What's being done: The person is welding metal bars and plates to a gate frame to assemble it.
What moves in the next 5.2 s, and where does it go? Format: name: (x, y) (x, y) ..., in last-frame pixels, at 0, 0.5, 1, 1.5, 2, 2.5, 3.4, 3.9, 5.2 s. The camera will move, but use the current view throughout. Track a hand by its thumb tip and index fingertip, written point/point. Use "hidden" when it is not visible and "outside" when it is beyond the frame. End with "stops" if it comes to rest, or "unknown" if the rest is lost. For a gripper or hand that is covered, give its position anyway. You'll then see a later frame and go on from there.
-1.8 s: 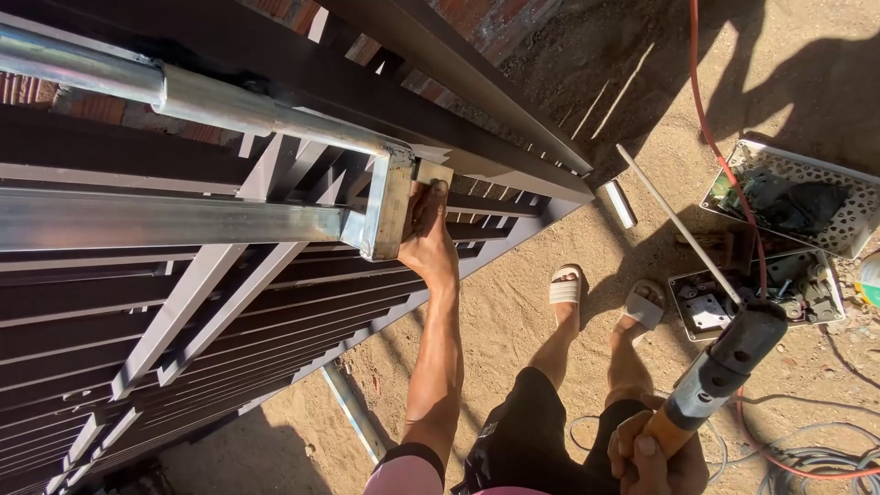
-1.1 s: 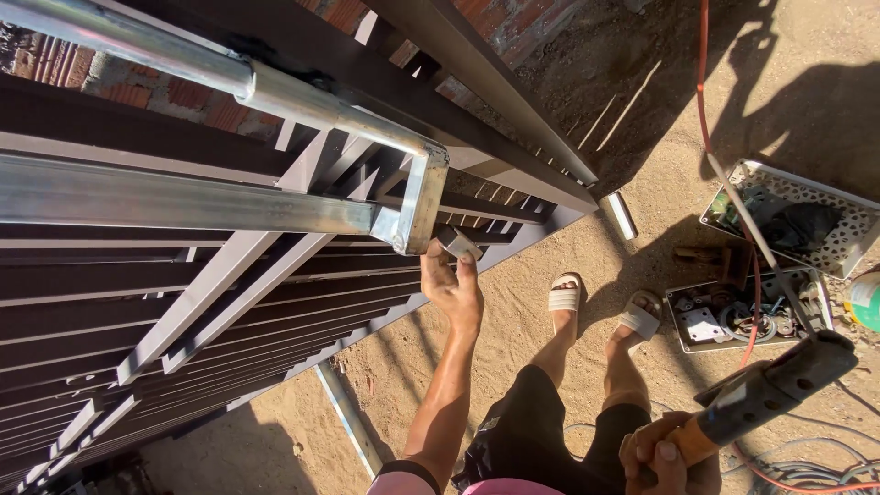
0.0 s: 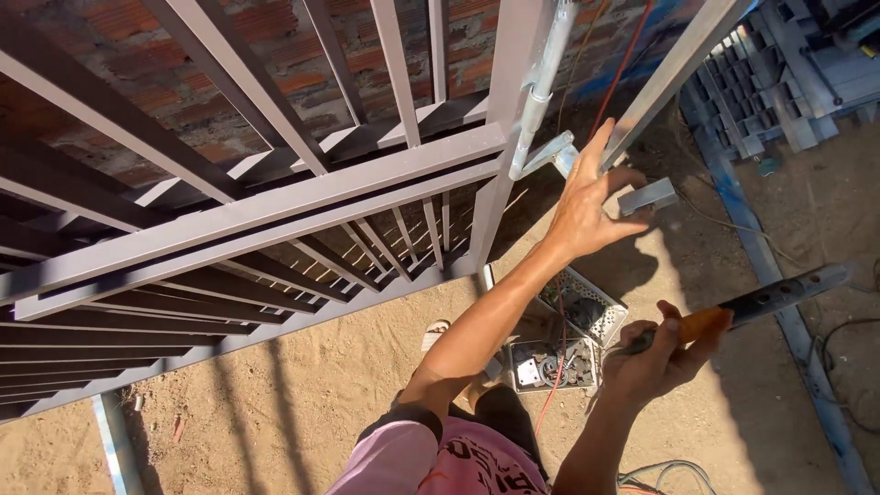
orange-handled welding electrode holder: (745, 307) (746, 315) (727, 340) (728, 337) (726, 285) (669, 213) (681, 166) (685, 154) (666, 153)
short square metal tube piece: (646, 198) (572, 243) (649, 161) (643, 171) (569, 227) (549, 232) (500, 205) (505, 193) (513, 197)
hinged galvanized metal handle frame: (663, 80) (652, 104) (661, 90) (666, 98) (656, 131) (660, 127) (652, 130) (643, 115) (639, 99)
left hand: (651, 226)/(644, 185) (579, 254)/(570, 235) (659, 168)/(648, 161) (647, 190)/(632, 166) (562, 235)/(568, 221) (540, 240)/(547, 226) (508, 217)/(493, 213) (513, 196)/(497, 194) (526, 204)/(507, 205)
right hand: (672, 320)/(723, 310) (645, 311)/(659, 300) (650, 330)/(662, 318) (654, 325)/(665, 314) (609, 267)/(638, 259) (561, 226)/(584, 213) (580, 195)/(607, 188) (577, 184)/(608, 169) (567, 196)/(593, 180)

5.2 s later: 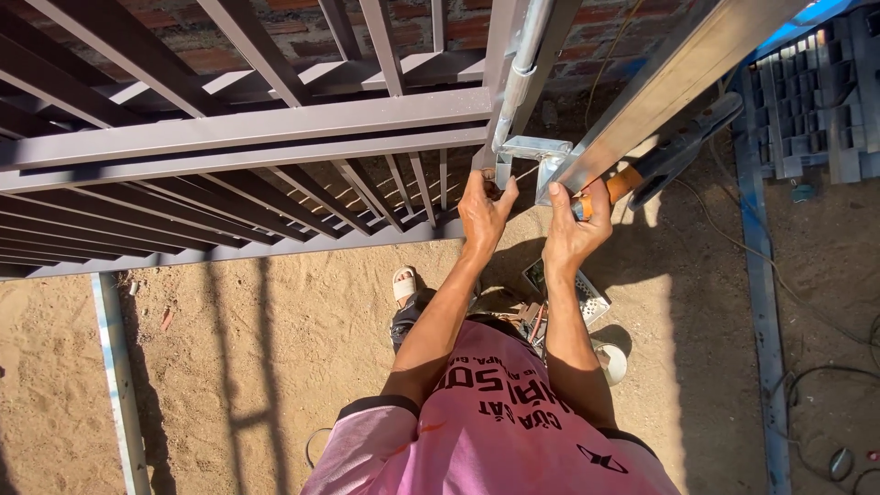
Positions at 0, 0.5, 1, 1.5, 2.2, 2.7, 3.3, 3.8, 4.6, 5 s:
orange-handled welding electrode holder: (660, 159) (657, 163) (622, 178) (616, 184) (599, 195) (562, 219) (663, 234) (678, 291) (765, 460) (756, 303)
short square metal tube piece: (502, 170) (494, 175) (487, 165) (484, 164) (493, 170) (494, 164) (465, 189) (447, 182) (445, 179) (482, 192)
hinged galvanized metal handle frame: (653, 94) (654, 93) (609, 94) (590, 94) (579, 117) (553, 119) (517, 78) (352, 70) (366, 130) (337, 107)
left hand: (513, 181)/(494, 178) (501, 181)/(486, 174) (496, 172)/(483, 162) (498, 170)/(484, 159) (499, 181)/(487, 163) (498, 174)/(493, 155) (467, 203)/(473, 201) (440, 203)/(440, 207) (442, 212)/(433, 215) (481, 201)/(470, 181)
right hand: (550, 182)/(580, 172) (547, 184)/(577, 174) (515, 206)/(533, 202) (521, 213)/(533, 204) (531, 221)/(542, 211) (522, 232)/(532, 213) (590, 240)/(607, 225) (613, 282)/(629, 274) (789, 449)/(753, 455) (702, 330)/(760, 323)

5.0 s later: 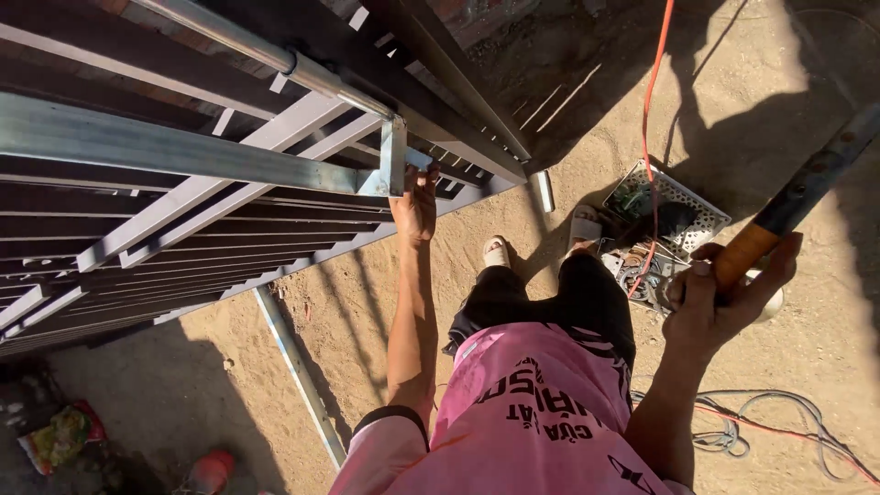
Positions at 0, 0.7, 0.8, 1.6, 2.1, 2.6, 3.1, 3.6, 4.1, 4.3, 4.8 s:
orange-handled welding electrode holder: (784, 209) (687, 188) (686, 187) (673, 206) (659, 223) (648, 232) (645, 229) (645, 226) (651, 229) (647, 213) (472, 165)
short square metal tube piece: (418, 161) (420, 138) (419, 139) (407, 153) (400, 155) (394, 160) (330, 196) (382, 214) (388, 216) (396, 212) (386, 220)
hinged galvanized metal handle frame: (199, 154) (234, 147) (234, 147) (234, 147) (234, 147) (234, 147) (216, 146) (246, 188) (241, 186) (199, 174) (311, 81)
left hand: (414, 173)/(405, 153) (430, 146)/(434, 180) (425, 149)/(431, 176) (410, 165)/(377, 167) (405, 172)/(371, 170) (397, 184)/(371, 180) (327, 202)/(315, 177) (388, 220)/(375, 213) (391, 227)/(376, 211) (402, 223)/(387, 208) (393, 232)/(383, 213)
right hand: (703, 263)/(794, 238) (634, 240)/(662, 220) (633, 239)/(653, 228) (633, 248)/(654, 224) (616, 264)/(640, 242) (605, 269)/(633, 247) (603, 267)/(622, 252) (595, 275)/(647, 252) (587, 273)/(587, 265) (562, 265)/(559, 257) (402, 210)/(417, 186)

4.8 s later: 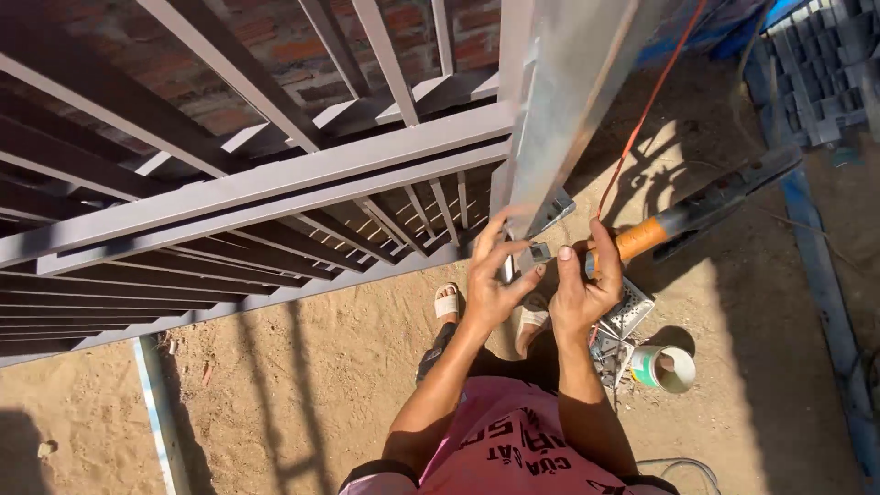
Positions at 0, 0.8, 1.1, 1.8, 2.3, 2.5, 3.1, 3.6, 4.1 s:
orange-handled welding electrode holder: (690, 213) (594, 230) (601, 243) (587, 242) (587, 240) (583, 239) (577, 232) (621, 234) (677, 262)
short square metal tube piece: (532, 256) (494, 200) (507, 181) (516, 173) (520, 172) (524, 172) stops
hinged galvanized metal handle frame: (571, 103) (659, 174) (691, 185) (685, 193) (693, 189) (691, 187) stops
left hand: (538, 269)/(528, 249) (509, 205)/(500, 200) (507, 191)/(505, 175) (514, 173)/(517, 181) (523, 175)/(536, 188) (526, 177)/(543, 178) (534, 176)/(547, 182) (532, 172)/(540, 180) (539, 177)/(543, 186)
right hand: (568, 247)/(597, 226) (532, 229)/(537, 241) (543, 237)/(546, 243) (535, 235)/(536, 248) (532, 235)/(539, 238) (530, 233)/(537, 236) (522, 231)/(531, 233) (561, 249)/(576, 242) (618, 265)/(635, 263)

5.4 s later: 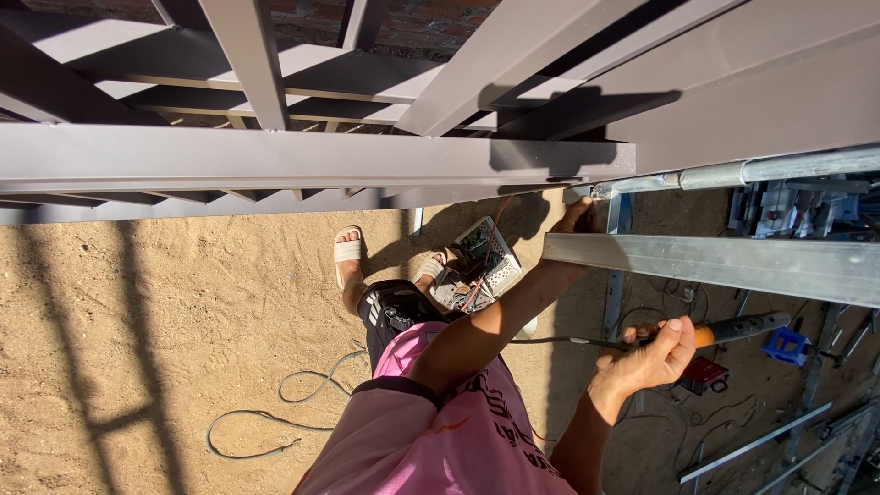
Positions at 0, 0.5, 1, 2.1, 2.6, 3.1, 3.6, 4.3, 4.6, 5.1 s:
orange-handled welding electrode holder: (718, 333) (711, 325) (714, 332) (709, 320) (714, 307) (708, 306) (710, 314) (726, 317) (742, 320) (752, 307)
short square metal tube piece: (577, 194) (577, 186) (583, 187) hidden (537, 187) (548, 188) (529, 184) (534, 205) (499, 235) (625, 265)
hinged galvanized metal handle frame: (715, 261) (715, 261) (752, 215) (812, 283) (795, 236) (836, 196) (836, 196) (836, 196) (836, 196) (830, 210)
left hand: (589, 199)/(591, 209) (586, 191)/(591, 202) (577, 193)/(584, 202) (546, 192)/(551, 180) (534, 194)/(535, 183) (544, 190)/(547, 187) (522, 185)/(524, 177) (541, 206)/(527, 196) (503, 238)/(490, 232) (647, 276)/(609, 249)
right hand: (677, 324)/(685, 323) (674, 317)/(681, 318) (668, 321)/(673, 320) (674, 315)/(678, 316) (682, 306)/(687, 307) (684, 305)/(682, 306) (686, 311)/(684, 313) (701, 314)/(700, 317) (712, 315)/(714, 318) (714, 305)/(718, 307)

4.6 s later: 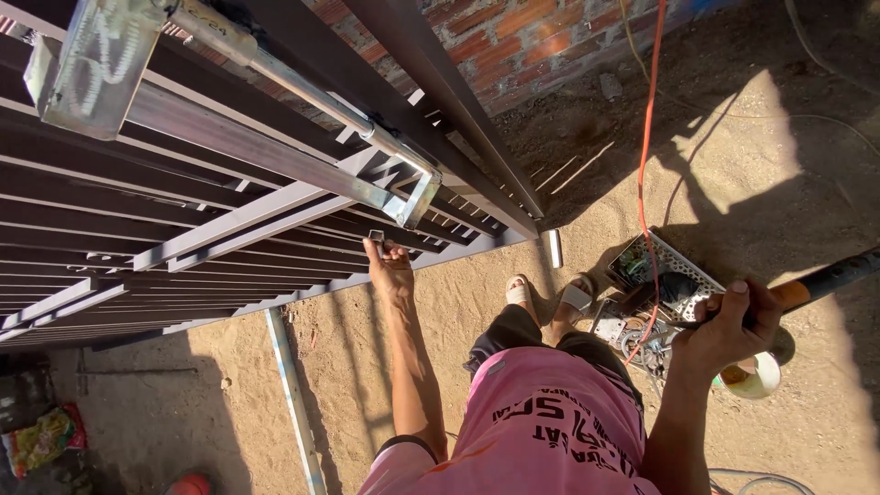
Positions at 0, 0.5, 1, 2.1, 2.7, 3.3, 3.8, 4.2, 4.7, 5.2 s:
orange-handled welding electrode holder: (811, 287) (775, 256) (688, 230) (477, 242) (492, 238) (463, 229) (480, 228) (544, 229) (600, 240) (611, 228)
short square metal tube piece: (377, 238) (357, 233) (380, 250) (402, 203) (422, 184) (419, 184) (416, 184) (414, 185) (427, 174) (436, 170)
hinged galvanized metal handle frame: (247, 144) (235, 164) (260, 172) (363, 154) (390, 154) (368, 173) (336, 149) (311, 161) (318, 157) (318, 157)
left hand: (366, 238)/(379, 237) (360, 237)/(363, 224) (381, 259)/(383, 242) (398, 202)/(399, 189) (414, 188)/(422, 187) (410, 182)/(424, 183) (395, 182)/(402, 191) (399, 192)/(403, 197) (404, 197)/(412, 193) (398, 204)/(418, 183)
right hand: (735, 287)/(735, 289) (697, 267)/(697, 268) (601, 266)/(597, 253) (417, 234)/(434, 227) (428, 239)/(441, 237) (419, 238)/(426, 241) (416, 239)/(420, 237) (474, 256)/(472, 244) (525, 268)/(526, 257) (536, 257)/(539, 248)

